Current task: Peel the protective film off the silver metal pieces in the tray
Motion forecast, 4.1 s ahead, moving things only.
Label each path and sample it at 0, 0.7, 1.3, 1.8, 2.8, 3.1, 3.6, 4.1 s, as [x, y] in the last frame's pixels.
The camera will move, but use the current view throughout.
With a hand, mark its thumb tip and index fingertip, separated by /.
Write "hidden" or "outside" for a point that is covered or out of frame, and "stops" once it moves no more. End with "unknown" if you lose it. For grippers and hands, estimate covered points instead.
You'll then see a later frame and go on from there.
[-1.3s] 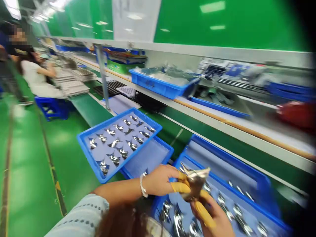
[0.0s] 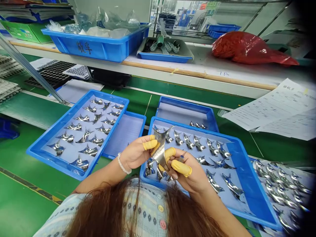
curved silver metal piece: [161, 147] [154, 147] [151, 149] [131, 127] hidden hidden [160, 161] [160, 161]
curved silver metal piece: [233, 187] [233, 187] [233, 187] [233, 187] [233, 187] [236, 184] [241, 188] [293, 190]
left hand: [161, 143]/[160, 144] [154, 148]/[158, 141] [151, 151]/[150, 147] [131, 135]/[132, 133] unknown
right hand: [170, 162]/[165, 164] [168, 165]/[165, 163] [160, 166]/[161, 168] [168, 160]/[166, 156] [199, 171]/[193, 168] [238, 191]/[235, 185] [249, 199]/[246, 199] outside/[291, 212]

